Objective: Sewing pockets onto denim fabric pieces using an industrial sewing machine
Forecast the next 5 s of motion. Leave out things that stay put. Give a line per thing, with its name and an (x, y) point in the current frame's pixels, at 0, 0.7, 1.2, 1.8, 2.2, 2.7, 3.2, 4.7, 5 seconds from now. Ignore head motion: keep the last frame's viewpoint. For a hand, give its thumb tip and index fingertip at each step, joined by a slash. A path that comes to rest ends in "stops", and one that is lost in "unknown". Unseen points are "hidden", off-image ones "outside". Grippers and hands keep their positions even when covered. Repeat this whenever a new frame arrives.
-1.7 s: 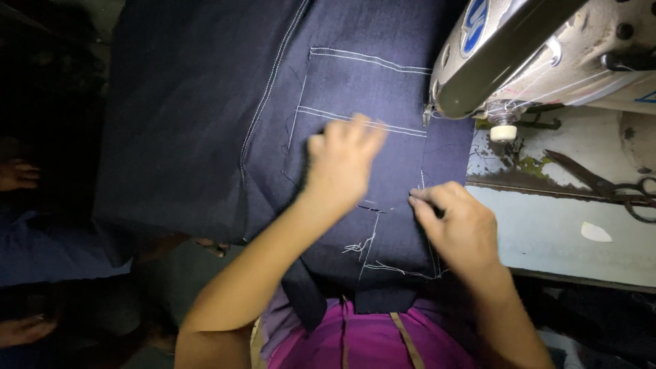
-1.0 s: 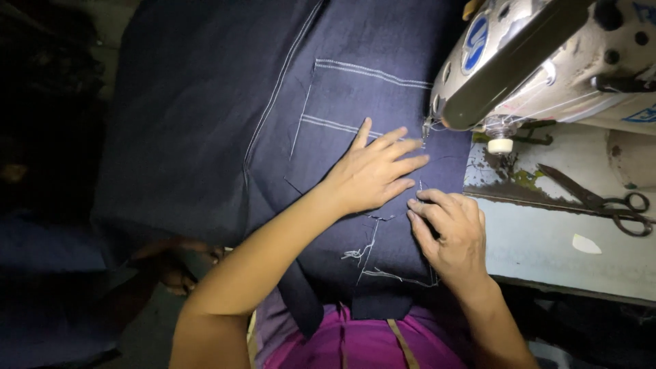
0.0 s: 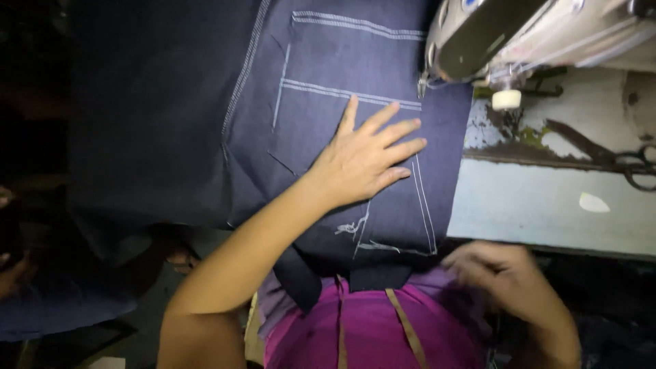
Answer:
dark denim garment panel with pockets: (292, 123) (292, 143) (294, 146) (295, 141) (292, 146) (290, 140) (291, 136) (281, 132) (288, 135)
left hand: (407, 175)/(422, 143) (417, 197)/(426, 150) (403, 197)/(412, 203) (416, 230)/(421, 216) (409, 233)/(421, 218) (367, 141)/(390, 137) (380, 123)/(401, 115) (368, 69)/(395, 66) (401, 138)/(409, 120)
right hand: (457, 263)/(445, 268) (401, 344)/(398, 306) (399, 342)/(392, 307) (404, 314)/(390, 305) (451, 268)/(446, 270) (401, 196)/(411, 166) (409, 176)/(404, 169) (412, 172)/(403, 167) (439, 155)/(429, 145)

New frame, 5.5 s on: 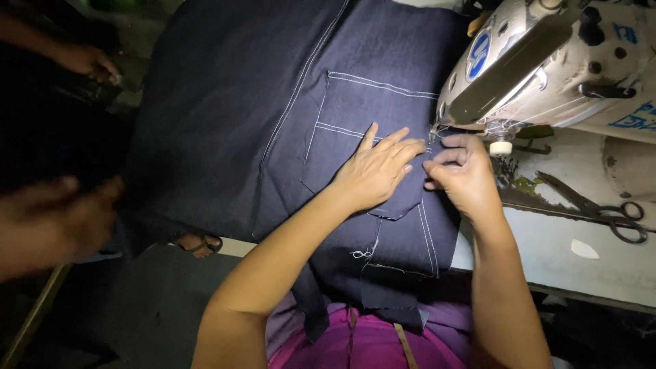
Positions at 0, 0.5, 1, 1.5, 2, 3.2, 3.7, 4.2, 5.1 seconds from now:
dark denim garment panel with pockets: (320, 164) (316, 166) (320, 166) (317, 168) (320, 162) (331, 190) (330, 190) (328, 222) (325, 202)
left hand: (409, 167)/(422, 147) (406, 166)/(419, 148) (409, 168)/(425, 149) (400, 173)/(427, 166) (411, 190)/(420, 188) (426, 214)/(433, 202) (403, 366)/(411, 358) outside (403, 301)/(429, 298)
right hand: (425, 162)/(445, 144) (415, 160)/(432, 136) (417, 165)/(437, 137) (421, 203)/(426, 186) (453, 223)/(442, 214) outside/(402, 358) outside/(393, 357) outside outside

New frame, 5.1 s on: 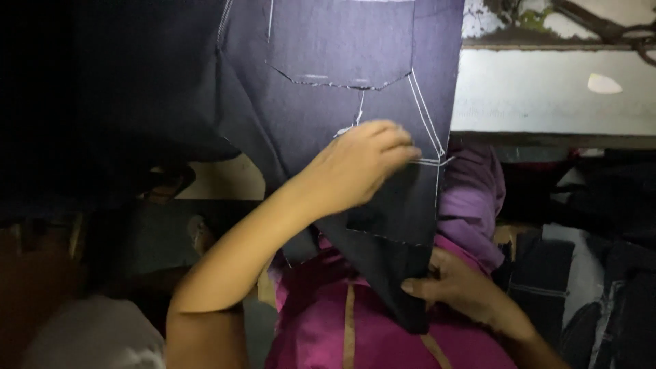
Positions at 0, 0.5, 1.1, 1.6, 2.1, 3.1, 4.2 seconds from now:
dark denim garment panel with pockets: (287, 67) (287, 45) (281, 22) (280, 25) (280, 23) (282, 24) (264, 50)
left hand: (389, 162)/(417, 152) (377, 147)/(410, 142) (377, 45)/(398, 30) (384, 55)/(388, 32) (379, 67)/(379, 52) (383, 52)/(397, 41) (383, 9)/(391, 8)
right hand: (402, 288)/(396, 274) (455, 165)/(455, 167) (429, 37)/(413, 28) (406, 37)/(420, 21) (405, 48)/(401, 45) (415, 68)/(409, 45) (395, 105)/(391, 76)

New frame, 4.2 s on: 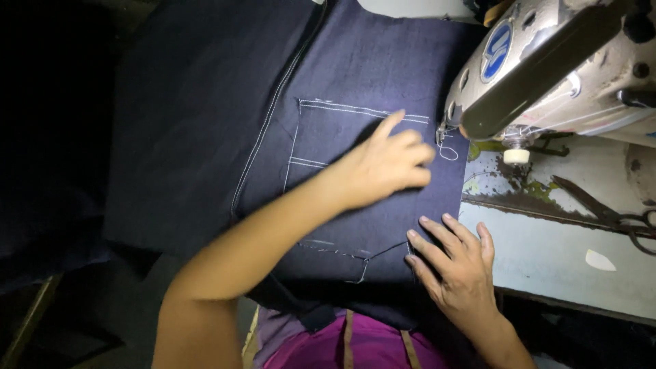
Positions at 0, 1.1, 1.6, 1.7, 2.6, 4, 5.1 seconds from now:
dark denim garment panel with pockets: (297, 190) (301, 184) (298, 188) (297, 193) (304, 201) (304, 207) (309, 191)
left hand: (411, 179)/(418, 181) (423, 118)/(429, 99) (421, 180)/(428, 138) (420, 188)/(427, 144) (432, 198)/(440, 153) (414, 163)/(425, 144) (422, 187)/(425, 158)
right hand: (410, 261)/(410, 236) (409, 259)/(410, 235) (411, 260)/(411, 237) (410, 265)/(409, 243) (419, 273)/(418, 252) (419, 277)/(418, 259) (424, 256)/(422, 237)

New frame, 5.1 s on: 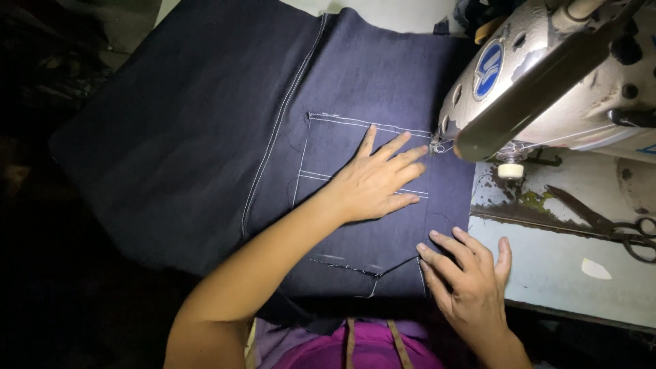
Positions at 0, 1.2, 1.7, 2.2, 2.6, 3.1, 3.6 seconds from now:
dark denim garment panel with pockets: (305, 205) (316, 165) (320, 141) (317, 136) (317, 124) (316, 126) (320, 130)
dark metal scissors: (601, 223) (601, 223) (601, 223) (601, 223) (601, 223) (612, 207) (638, 223)
left hand: (419, 200)/(421, 170) (339, 151)/(335, 115) (342, 124)/(339, 91) (407, 173)/(418, 165) (411, 151)/(420, 146) (410, 152)/(418, 147) (308, 87)/(324, 74)
right hand: (422, 269)/(420, 250) (430, 211)/(428, 193) (435, 182)/(428, 169) (503, 176)/(516, 189) (518, 178)/(524, 181) (614, 222)/(612, 200) (495, 334)/(477, 317)

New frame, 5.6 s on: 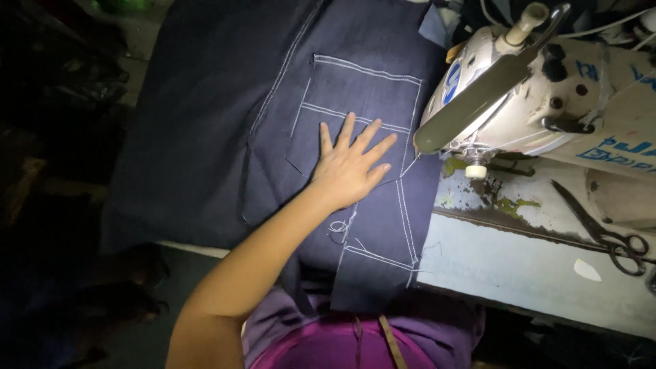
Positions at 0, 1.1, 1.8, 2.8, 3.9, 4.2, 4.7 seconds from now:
dark denim garment panel with pockets: (303, 149) (300, 126) (302, 125) (301, 128) (297, 123) stops
left hand: (388, 168)/(395, 137) (396, 121)/(400, 90) (379, 147)/(402, 145) (400, 191)/(406, 166) (378, 182)/(387, 183) (351, 205)/(355, 190) (350, 191)/(348, 196)

